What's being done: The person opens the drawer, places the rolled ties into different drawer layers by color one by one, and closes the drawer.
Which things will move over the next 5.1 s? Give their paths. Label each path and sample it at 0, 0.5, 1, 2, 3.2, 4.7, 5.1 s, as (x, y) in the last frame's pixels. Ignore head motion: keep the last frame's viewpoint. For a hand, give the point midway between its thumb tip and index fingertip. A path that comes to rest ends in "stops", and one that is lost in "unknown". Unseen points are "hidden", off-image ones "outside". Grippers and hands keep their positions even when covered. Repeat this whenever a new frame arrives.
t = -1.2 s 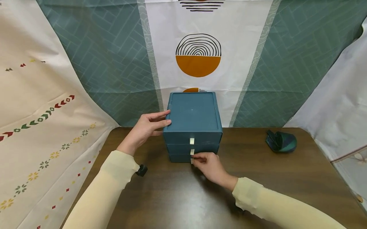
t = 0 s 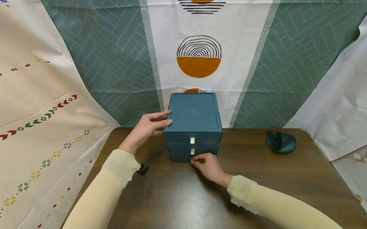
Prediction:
teal plastic drawer with cream pull tab: (190, 158) (189, 158) (190, 158) (190, 161) (191, 165) (192, 168) (193, 170)
right hand: (190, 161) (190, 161) (190, 163) (189, 167) (190, 174) (190, 182) (190, 185)

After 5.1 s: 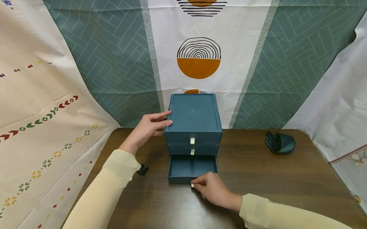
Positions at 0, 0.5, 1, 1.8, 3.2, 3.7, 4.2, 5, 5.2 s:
rolled green and navy striped tie: (281, 143) (281, 143) (281, 143) (281, 143) (281, 143) (281, 143) (281, 143) (275, 143) (273, 144)
right hand: (190, 185) (190, 187) (190, 191) (188, 192) unknown

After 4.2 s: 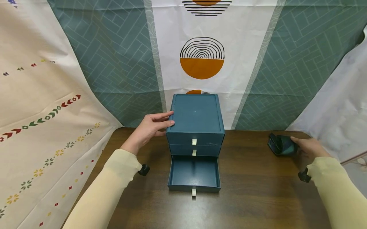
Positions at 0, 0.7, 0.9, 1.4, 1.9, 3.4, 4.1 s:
rolled green and navy striped tie: (283, 145) (279, 146) (277, 146) (275, 148) (273, 148) (262, 130) (246, 117)
right hand: (298, 139) (280, 138) (277, 140) (276, 144) (272, 146) (262, 128) (247, 116)

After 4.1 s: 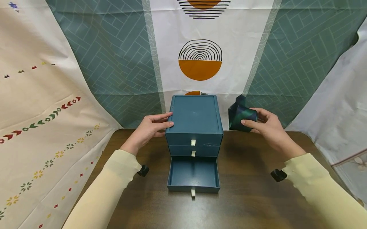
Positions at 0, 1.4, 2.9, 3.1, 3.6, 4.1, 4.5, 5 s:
rolled green and navy striped tie: (243, 117) (196, 158) (188, 172) stops
right hand: (245, 117) (193, 155) (185, 170) (186, 170) (187, 172) (188, 171) (189, 172) (189, 168)

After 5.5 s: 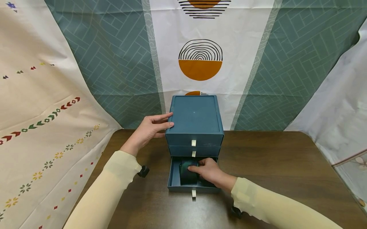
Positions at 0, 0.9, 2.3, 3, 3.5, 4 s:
right hand: (191, 167) (198, 165) (194, 195) (190, 197) (192, 194) (192, 191)

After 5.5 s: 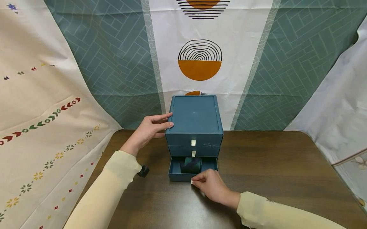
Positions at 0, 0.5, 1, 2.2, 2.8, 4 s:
teal plastic drawer with cream pull tab: (193, 171) (193, 170) (193, 169) (192, 165) (191, 163) hidden
right hand: (190, 182) (190, 180) (190, 177) (191, 172) (191, 168) unknown

